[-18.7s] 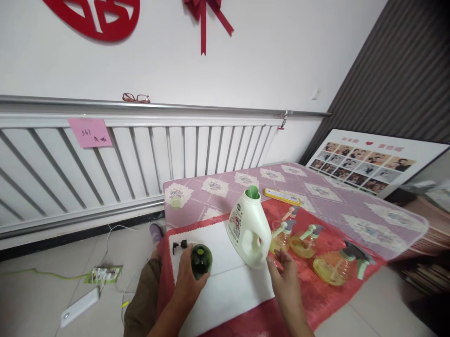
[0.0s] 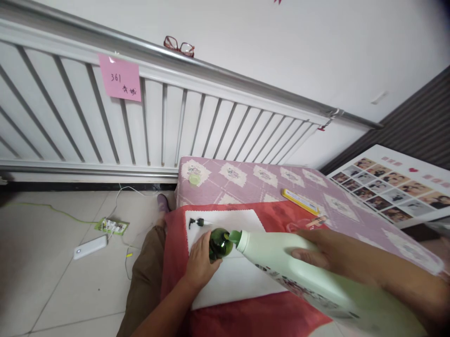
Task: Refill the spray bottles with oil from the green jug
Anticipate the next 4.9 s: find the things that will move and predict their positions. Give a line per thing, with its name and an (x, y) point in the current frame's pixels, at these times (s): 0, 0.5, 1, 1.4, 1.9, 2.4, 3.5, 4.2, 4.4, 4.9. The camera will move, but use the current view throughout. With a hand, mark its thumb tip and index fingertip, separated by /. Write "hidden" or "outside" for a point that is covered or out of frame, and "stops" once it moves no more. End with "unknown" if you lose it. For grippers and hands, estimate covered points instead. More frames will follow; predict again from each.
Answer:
dark green bottle: (219, 244) (219, 245) (218, 245) (219, 245) (214, 251) (214, 253) (219, 244) stops
pale green plastic jug: hidden (303, 252) (268, 207) (264, 212) stops
black pump head with tube: (198, 222) (198, 222) (198, 222) (198, 222) (198, 222) (190, 209) (259, 226) (231, 230) stops

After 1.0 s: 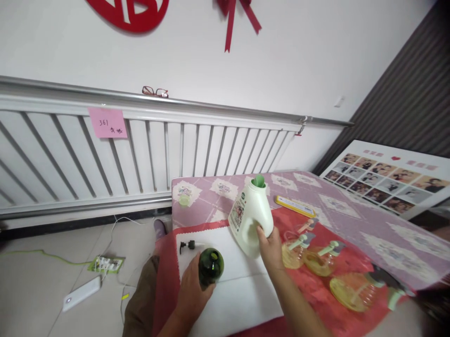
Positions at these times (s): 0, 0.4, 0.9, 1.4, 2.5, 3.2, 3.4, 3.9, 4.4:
dark green bottle: (210, 267) (210, 267) (206, 274) (206, 276) (210, 265) stops
black pump head with tube: (188, 245) (188, 245) (188, 245) (179, 231) (240, 238) (219, 248) stops
right hand: (258, 226)/(262, 227) (260, 243)/(268, 236) (181, 241)/(184, 234) (175, 232)/(179, 226) (230, 243)/(233, 231) (212, 256)/(210, 244) stops

